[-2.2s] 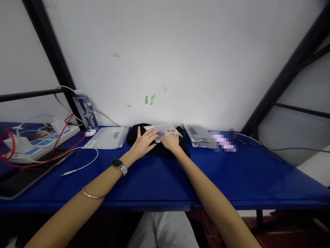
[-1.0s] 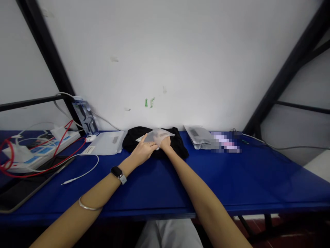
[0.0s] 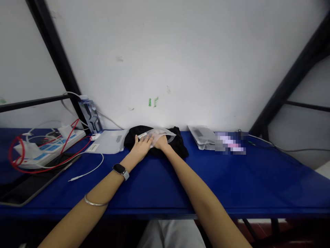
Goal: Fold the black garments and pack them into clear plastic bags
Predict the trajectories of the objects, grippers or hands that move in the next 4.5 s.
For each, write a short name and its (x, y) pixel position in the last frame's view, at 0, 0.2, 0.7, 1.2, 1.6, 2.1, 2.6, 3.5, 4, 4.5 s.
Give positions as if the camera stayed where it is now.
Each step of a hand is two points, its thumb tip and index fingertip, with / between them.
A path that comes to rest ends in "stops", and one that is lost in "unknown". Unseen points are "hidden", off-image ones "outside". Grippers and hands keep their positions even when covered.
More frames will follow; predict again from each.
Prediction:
clear plastic bag with black garment: (158, 135) (158, 134) (156, 136) (156, 135) (156, 135) (154, 135) (152, 138) (192, 126) (202, 132) (206, 131)
left hand: (149, 144)/(154, 137) (149, 142)/(153, 142) (151, 146)/(150, 149) (148, 144)/(149, 147) (149, 145)/(149, 147) (140, 140)/(144, 141) (140, 140)/(143, 136) (138, 134)/(139, 127) (142, 142)/(143, 139) (145, 146)/(146, 143)
right hand: (149, 140)/(150, 134) (150, 136)/(153, 132) (164, 143)/(162, 143) (160, 144)/(155, 141) (150, 146)/(151, 147) (166, 139)/(167, 141) (166, 144)/(165, 143) (203, 131)/(194, 119) (212, 138)/(204, 130) (189, 140)/(181, 130)

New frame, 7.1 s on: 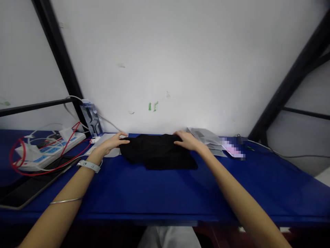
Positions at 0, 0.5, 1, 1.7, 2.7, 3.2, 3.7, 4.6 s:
black garment: (157, 149) (162, 148) (165, 149) (166, 148) (162, 148) (161, 149) (162, 149) (160, 147)
clear plastic bag with white label: (107, 143) (107, 143) (107, 143) (107, 143) (109, 144) (113, 144) (137, 149) (140, 151)
left hand: (130, 141)/(128, 136) (161, 132)/(158, 123) (156, 142)/(147, 147) (153, 129)/(156, 121) (124, 142)/(120, 141) (123, 136)/(123, 137) (151, 147)/(150, 150) (156, 149)/(158, 147)
right hand: (175, 142)/(171, 137) (166, 145)/(160, 145) (179, 140)/(173, 139) (185, 137)/(179, 136) (151, 161)/(155, 142) (155, 154)/(158, 141) (165, 148)/(161, 141) (156, 156)/(157, 137)

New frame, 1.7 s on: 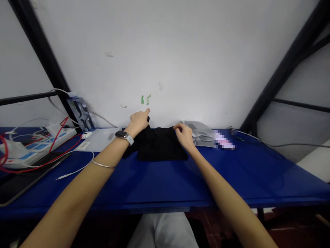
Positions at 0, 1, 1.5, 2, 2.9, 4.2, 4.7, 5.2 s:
black garment: (160, 141) (156, 141) (155, 142) (155, 143) (152, 140) (155, 142) (152, 142) hidden
clear plastic bag with white label: (98, 140) (101, 139) (104, 138) (128, 142) (132, 144) (131, 143) (129, 142) (136, 138)
left hand: (146, 122)/(149, 114) (118, 137)/(113, 136) (116, 130)/(116, 132) (145, 140)/(144, 143) (149, 143)/(152, 141) (149, 138)/(153, 140) (148, 136)/(152, 137) unknown
right hand: (178, 129)/(173, 129) (144, 154)/(148, 136) (149, 147)/(152, 135) (158, 141)/(155, 135) (149, 149)/(151, 130) (157, 146)/(150, 136) (148, 148)/(143, 142) (144, 140)/(142, 136)

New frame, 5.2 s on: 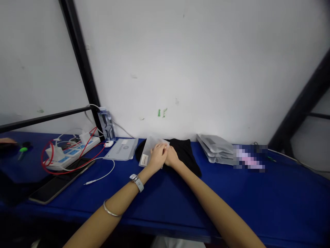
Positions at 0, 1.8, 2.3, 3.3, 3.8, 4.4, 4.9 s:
clear plastic bag with white label: (154, 151) (175, 149) (171, 148) (168, 147) stops

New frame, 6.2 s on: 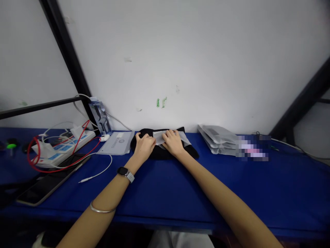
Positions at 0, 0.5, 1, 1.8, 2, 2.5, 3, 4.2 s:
clear plastic bag with white label: (171, 138) (171, 139) (163, 138) (163, 137) (163, 137) (162, 137) (166, 137) (163, 139)
left hand: (154, 142)/(154, 146) (152, 142)/(152, 145) (143, 140)/(145, 142) (162, 144)/(165, 144) (161, 143)/(165, 144) (160, 140)/(162, 139) (158, 140)/(160, 140) (167, 145)/(169, 145)
right hand: (163, 141)/(163, 138) (157, 143)/(157, 144) (169, 147)/(168, 143) (172, 142)/(172, 140) (170, 141)/(172, 138) (165, 142)/(165, 141) (176, 141)/(176, 141) (167, 147)/(168, 143)

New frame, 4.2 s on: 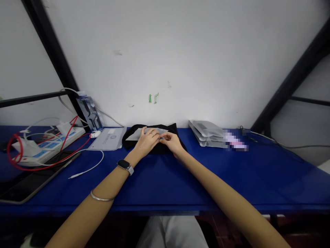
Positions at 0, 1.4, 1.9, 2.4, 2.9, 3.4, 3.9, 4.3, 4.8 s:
clear plastic bag with white label: (155, 134) (157, 136) (157, 135) (158, 134) (165, 132) (207, 125) stops
black garment: (158, 147) (158, 147) (158, 147) (158, 147) (158, 147) (158, 147) (160, 140) (163, 156) (163, 154)
left hand: (159, 139)/(161, 139) (161, 141)/(157, 141) (157, 140)/(156, 141) (155, 136)/(156, 138) (156, 133)/(158, 131) (152, 132)/(153, 127) (157, 147)/(155, 140) (152, 146)/(155, 142) (141, 136)/(142, 130)
right hand: (159, 141)/(160, 137) (163, 140)/(162, 140) (162, 142)/(161, 140) (171, 140)/(170, 137) (170, 134)/(165, 128) (217, 130)/(211, 119) (204, 131)/(199, 118) (175, 145)/(171, 140) (182, 135)/(178, 132)

